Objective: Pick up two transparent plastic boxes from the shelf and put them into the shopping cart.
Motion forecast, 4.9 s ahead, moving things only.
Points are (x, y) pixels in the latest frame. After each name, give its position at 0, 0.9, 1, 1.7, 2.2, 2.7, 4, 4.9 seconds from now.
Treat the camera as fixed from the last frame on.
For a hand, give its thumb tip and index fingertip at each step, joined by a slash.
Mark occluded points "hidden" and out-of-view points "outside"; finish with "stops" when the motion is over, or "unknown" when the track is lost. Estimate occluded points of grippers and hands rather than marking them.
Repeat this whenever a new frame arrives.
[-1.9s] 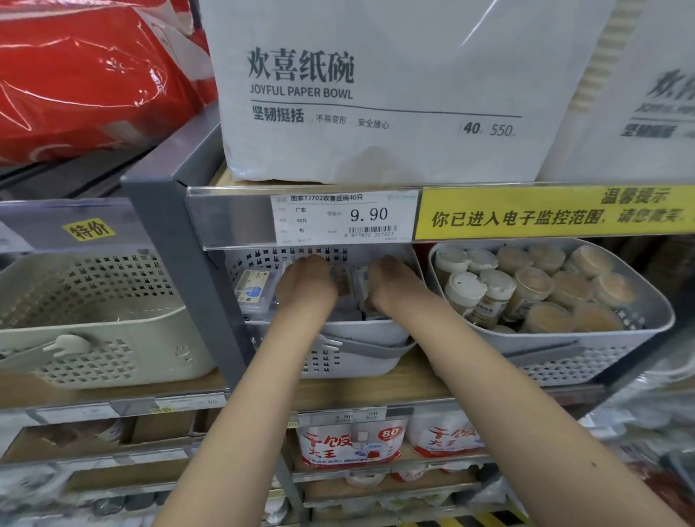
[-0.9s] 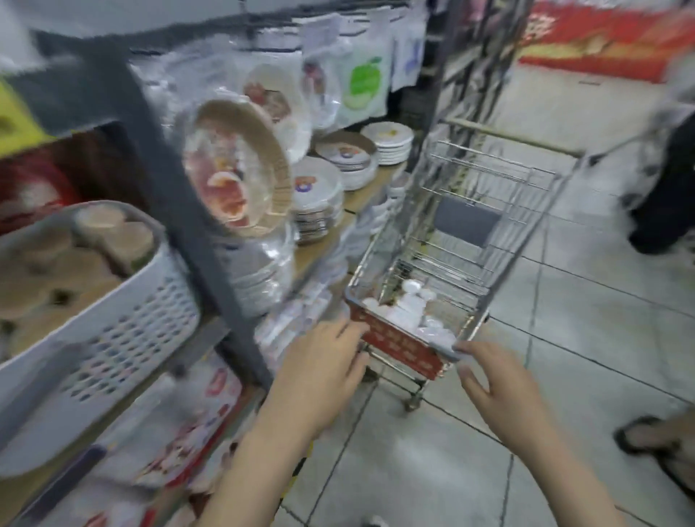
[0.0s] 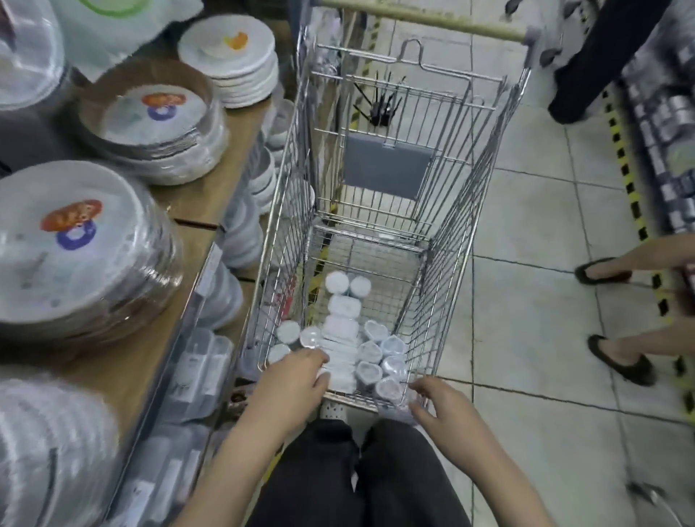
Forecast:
white translucent plastic jar: (376, 331) (376, 331) (376, 331) (380, 331) (381, 311) (325, 282) hidden hidden
white translucent plastic jar: (393, 347) (393, 347) (386, 345) (390, 337) (402, 299) (394, 268) hidden hidden
left hand: (329, 362)/(331, 348) (346, 321)/(347, 315) (349, 314)/(350, 309) (375, 335)/(375, 320) (383, 322)/(379, 302) (342, 300)/(325, 268) unknown
right hand: (409, 396)/(404, 379) (383, 354)/(391, 331) (382, 356)/(389, 335) (396, 340)/(400, 325) (398, 304)/(409, 288) (388, 277)/(396, 254) unknown

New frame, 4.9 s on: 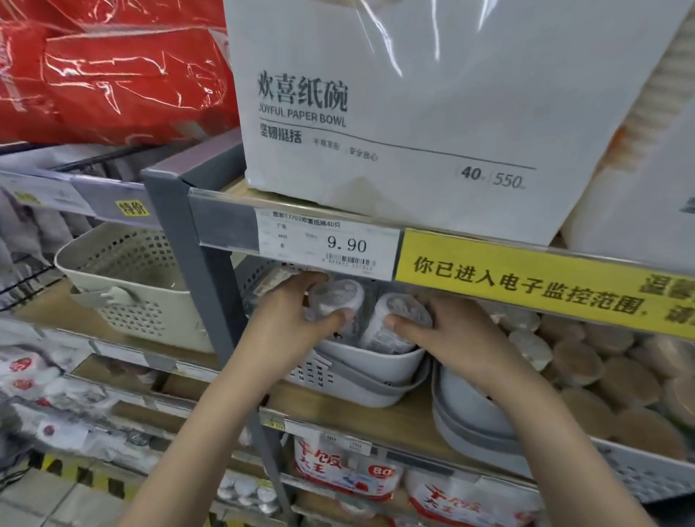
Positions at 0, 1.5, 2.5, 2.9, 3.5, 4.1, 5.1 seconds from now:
white translucent plastic jar: (336, 305) (339, 325) stops
left hand: (349, 308)/(334, 276) (443, 368)/(447, 321) outside outside outside outside outside
right hand: (382, 317)/(387, 303) (537, 421)/(539, 386) outside outside outside outside outside

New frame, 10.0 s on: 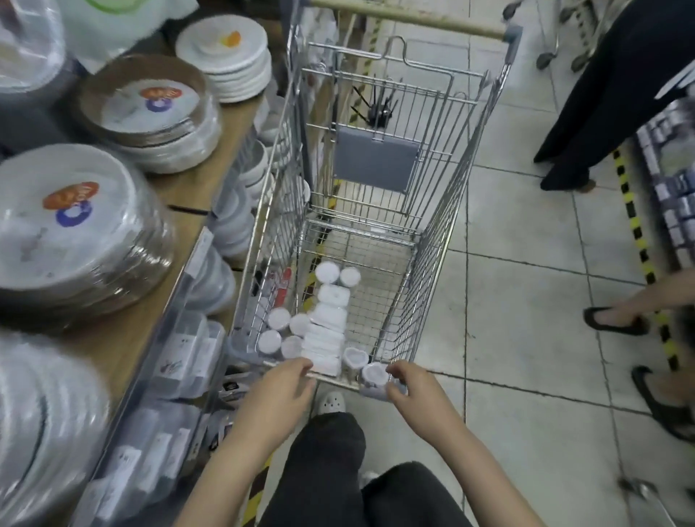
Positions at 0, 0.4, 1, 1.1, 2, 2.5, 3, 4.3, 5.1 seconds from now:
white translucent plastic jar: (355, 359) (362, 346) hidden hidden (351, 292) outside hidden hidden hidden
white translucent plastic jar: (376, 375) (368, 360) (383, 354) (383, 354) (384, 324) (290, 445) hidden hidden hidden
left hand: (318, 370)/(319, 350) (352, 339)/(360, 334) (358, 347)/(358, 350) (356, 344)/(359, 346) (355, 306)/(348, 275) outside unknown
right hand: (387, 379)/(385, 367) (372, 366)/(370, 355) (375, 362)/(375, 356) (375, 360)/(373, 358) (381, 330)/(393, 313) (318, 456)/(284, 404) unknown

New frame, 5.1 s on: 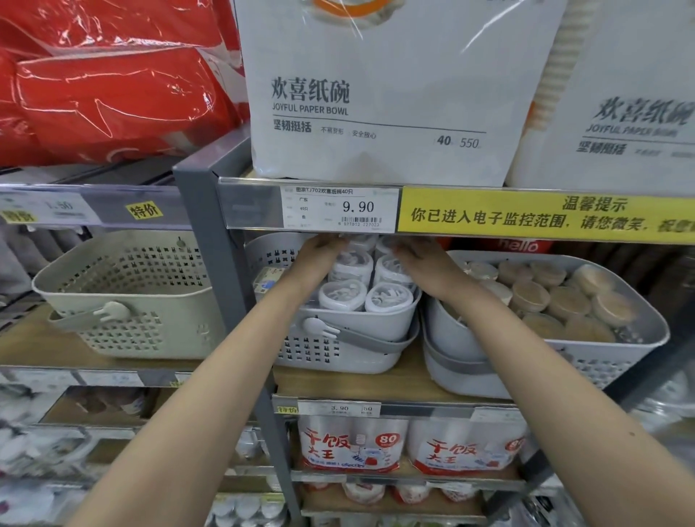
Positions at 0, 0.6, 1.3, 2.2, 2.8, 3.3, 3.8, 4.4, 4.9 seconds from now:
left hand: (351, 238)/(358, 239) (361, 280)/(357, 253) outside outside outside outside outside outside outside
right hand: (396, 248)/(386, 250) (457, 285)/(456, 271) outside outside outside outside outside outside outside

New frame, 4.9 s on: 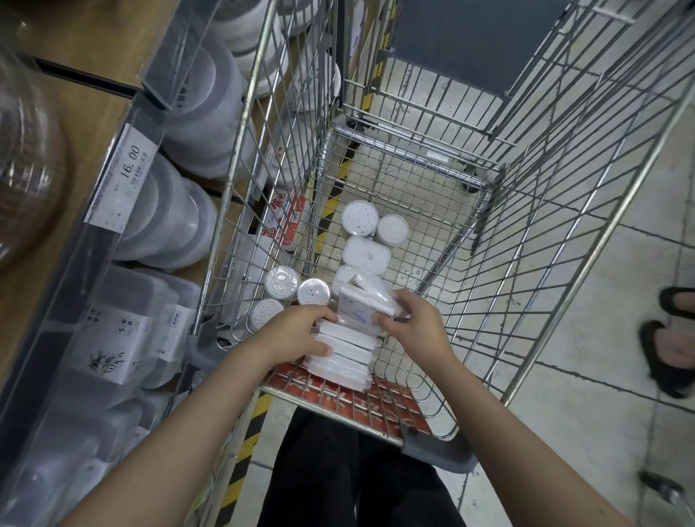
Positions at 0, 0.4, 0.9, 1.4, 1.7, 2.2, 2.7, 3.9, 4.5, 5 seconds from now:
clear packs of cotton swabs: (345, 338) (349, 320) (351, 336) (356, 340) (362, 340) (353, 330) (296, 344) hidden hidden hidden
clear packs of cotton swabs: (368, 303) (396, 297) (390, 310) (393, 315) (399, 313) (411, 312) (445, 317) hidden hidden hidden
left hand: (333, 350)/(340, 317) (337, 328)/(342, 302) (339, 338)/(344, 316) (344, 348)/(346, 314) (342, 348)/(358, 313) (340, 343)/(358, 305) (303, 358)/(279, 316) unknown
right hand: (377, 316)/(383, 300) (401, 316)/(406, 303) (395, 327)/(401, 313) (398, 329)/(404, 320) (401, 327)/(409, 321) (414, 327)/(424, 316) (457, 337)/(473, 311) unknown

